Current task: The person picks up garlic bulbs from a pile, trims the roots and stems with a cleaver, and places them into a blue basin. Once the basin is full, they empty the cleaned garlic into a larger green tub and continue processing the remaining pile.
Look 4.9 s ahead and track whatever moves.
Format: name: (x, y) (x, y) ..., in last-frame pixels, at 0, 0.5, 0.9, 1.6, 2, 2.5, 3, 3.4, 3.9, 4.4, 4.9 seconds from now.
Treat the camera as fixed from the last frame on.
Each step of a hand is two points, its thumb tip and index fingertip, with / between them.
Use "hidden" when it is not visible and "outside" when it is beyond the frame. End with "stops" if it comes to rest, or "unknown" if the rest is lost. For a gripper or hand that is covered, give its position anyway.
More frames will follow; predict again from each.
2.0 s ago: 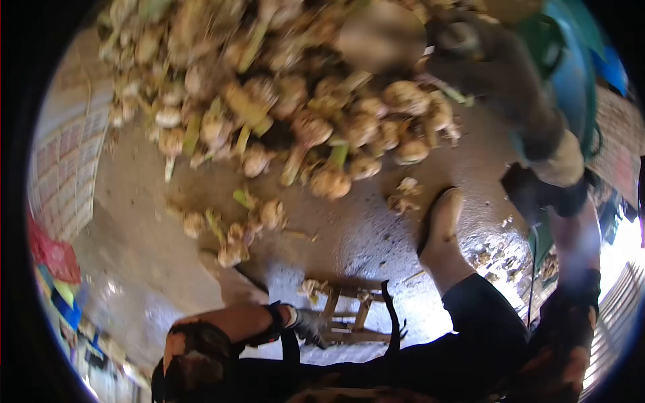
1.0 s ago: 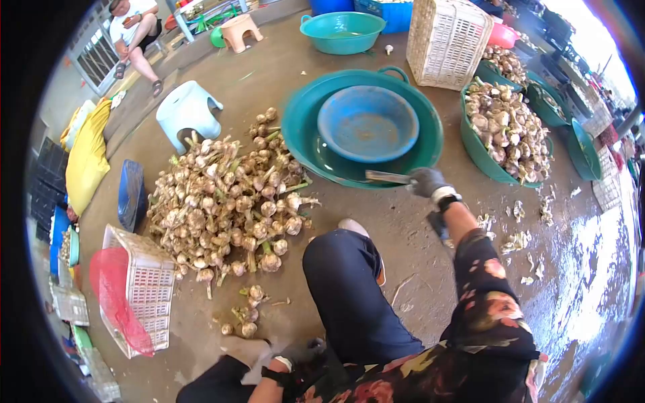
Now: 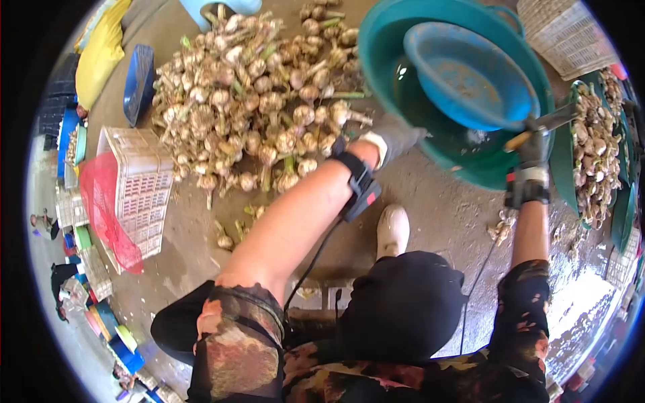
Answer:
metal cleaver: (552, 120) (602, 140) (451, 103) (346, 163) (340, 156) (292, 163) (301, 180) (306, 181) (363, 145) (297, 157) (374, 154)
round blue basin: (470, 77) (483, 61) (326, 195) (316, 237) stops
garlic bulb: hidden hidden hidden hidden (238, 206) (262, 188) (299, 163) (312, 167) (298, 258) stops
garlic bulb: hidden hidden hidden hidden hidden hidden hidden hidden hidden (293, 139) (302, 163)
left hand: (419, 129)/(413, 135) (348, 200)/(351, 188) (230, 192)/(228, 194) (238, 216)/(239, 215) (223, 193)/(233, 193) (303, 171)/(300, 178) (298, 165)/(299, 156) (323, 174)/(319, 165) (289, 154)/(279, 130) (301, 169)/(302, 157) (319, 182)/(313, 157)
right hand: (523, 129)/(523, 120) (585, 152)/(589, 133) (429, 192)/(426, 179) (367, 194)/(364, 187) (354, 190)/(350, 179) (323, 177)/(324, 164) (339, 180)/(338, 170) (338, 180)/(336, 169) (378, 164)/(383, 158) (332, 165)/(333, 156) (372, 166)/(373, 161)

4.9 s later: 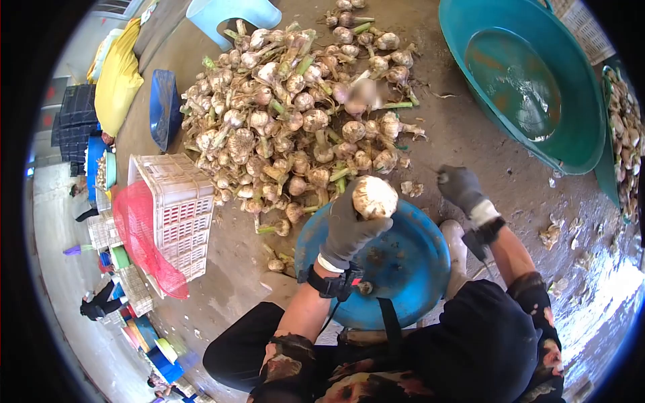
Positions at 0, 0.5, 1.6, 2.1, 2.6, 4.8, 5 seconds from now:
metal cleaver: (431, 169) (406, 142) (384, 166) (385, 203) (390, 203) (443, 162) (439, 178)
garlic bulb: (374, 197) (404, 186) (377, 291) stops
garlic bulb: hidden hidden (369, 195) (369, 182) (386, 187) hidden (395, 281)
left hand: (391, 214)/(378, 184) (393, 167)/(407, 169) (376, 181)/(378, 180) (383, 189)/(376, 182) (412, 206)/(401, 192) (397, 224)/(407, 227) (353, 163)/(358, 145)
right hand: (431, 183)/(431, 177) (422, 177)/(420, 169) (419, 183)/(421, 175) (423, 206)/(423, 193) (421, 197)/(419, 186) (458, 183)/(460, 179) (445, 191)/(449, 185)

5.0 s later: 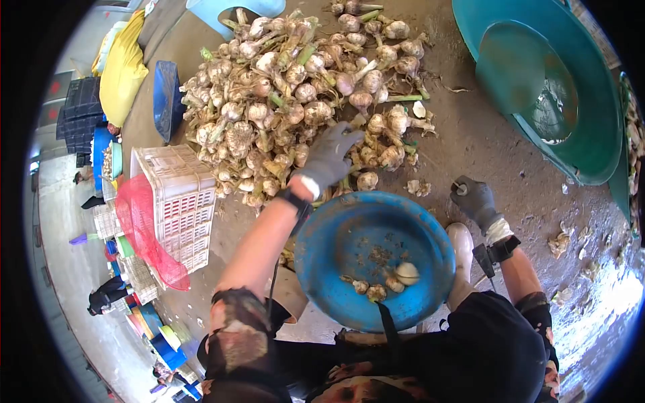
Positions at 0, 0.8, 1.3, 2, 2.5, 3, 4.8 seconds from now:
metal cleaver: (448, 178) (451, 160) (383, 199) (449, 154) (411, 154) (389, 200) (393, 195)
garlic bulb: hidden (359, 178) (374, 175) (411, 281) stops
garlic bulb: hidden hidden hidden hidden (393, 184) (374, 170) (416, 265)
left hand: (356, 161)/(361, 141) (356, 167)/(367, 168) (380, 181)/(382, 169) (413, 135)/(409, 113) (412, 165)/(404, 159) (354, 172)/(375, 160) (382, 166)/(385, 160)
right hand: (453, 193)/(458, 187) (457, 190)/(460, 184) (420, 204)/(418, 190) (460, 185)/(464, 180) (443, 173)/(445, 166) (424, 208)/(425, 193) (428, 199)/(429, 188)

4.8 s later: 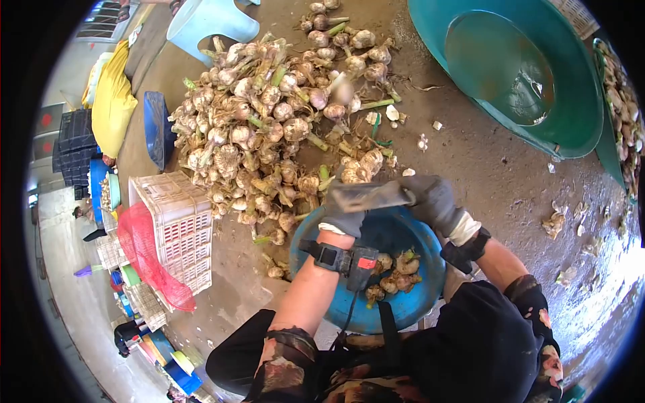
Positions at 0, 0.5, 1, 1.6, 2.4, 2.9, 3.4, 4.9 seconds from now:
metal cleaver: (370, 196) (401, 159) (408, 161) (346, 186) (407, 120) (429, 158) (398, 153) (397, 154)
garlic bulb: (355, 174) (369, 198) (342, 249) stops
garlic bulb: hidden hidden hidden (349, 171) (388, 188) (373, 240) stops
garlic bulb: hidden hidden hidden hidden hidden (371, 159) (373, 146) (391, 196)
left hand: (356, 171)/(361, 165) (373, 195)/(376, 187) (347, 178)/(338, 171) (354, 193)/(351, 181) (376, 165)/(385, 166) (370, 185)/(365, 181) (378, 161)/(372, 156) (387, 188)/(394, 185)
right hand: (404, 197)/(404, 186) (430, 178)/(431, 174) (423, 187)/(427, 183) (384, 195)/(381, 186) (404, 172)/(396, 165) (442, 188)/(442, 186) (413, 180)/(418, 176) (418, 180)/(414, 172)

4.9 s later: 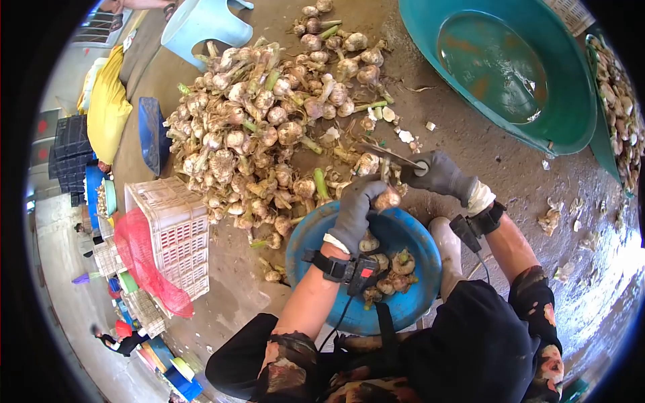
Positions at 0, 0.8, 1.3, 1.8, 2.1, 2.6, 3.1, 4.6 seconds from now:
metal cleaver: (391, 155) (390, 158) (354, 188) (420, 127) (401, 124) (413, 163) (408, 170) (352, 199)
garlic bulb: (386, 197) (389, 246) (389, 246) (389, 246) (389, 246) hidden hidden hidden
garlic bulb: (367, 164) (369, 156) (348, 171) (373, 180) (387, 187) (377, 237) (377, 237) hidden
garlic bulb: hidden hidden hidden hidden hidden hidden (334, 186) (351, 181)
left hand: (382, 189)/(389, 186) (362, 174)/(359, 158) (363, 196)/(358, 183) (385, 196)/(377, 166) (368, 172)/(375, 168) (295, 147)/(300, 149) (324, 169)/(339, 170) (353, 190)/(356, 183)
right hand: (412, 181)/(408, 173) (405, 191)/(409, 190) (387, 194)/(386, 184) (420, 167)/(415, 171) (403, 166)/(396, 160) (429, 190)/(432, 192) (416, 188)/(419, 183) (397, 194)/(395, 188)

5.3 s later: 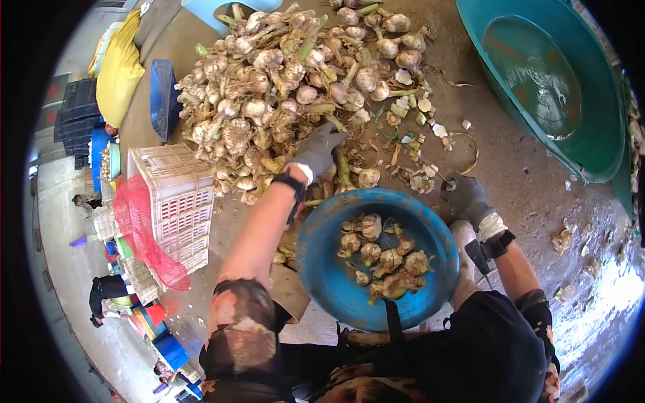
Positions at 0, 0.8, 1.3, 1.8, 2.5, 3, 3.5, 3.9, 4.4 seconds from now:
metal cleaver: (435, 173) (437, 161) (443, 178) (383, 198) (453, 181) (378, 156) (443, 151) (434, 152) (413, 154)
garlic bulb: hidden (359, 146) (359, 180) (373, 180) (370, 226) (370, 226) (370, 226) (370, 226) hidden
garlic bulb: hidden hidden hidden hidden hidden (342, 158) (399, 124) stops
garlic bulb with green stem: hidden hidden hidden (344, 171) (344, 171) (351, 168) (357, 164) (345, 166) (391, 213)
left hand: (332, 152)/(338, 135) (367, 148)/(357, 136) (354, 164)/(368, 167) (363, 188)/(374, 181) (315, 181)/(324, 161) (327, 170)/(322, 161) (355, 182)/(342, 176) (335, 156)/(343, 154) (402, 199)/(399, 199)
right hand: (445, 192)/(448, 187) (449, 188)/(451, 183) (448, 194)/(448, 185) (420, 197)/(419, 183) (448, 195)/(451, 187) (402, 181)/(408, 169) (448, 184)/(452, 181) (447, 184)/(451, 178) (445, 178)/(442, 168)

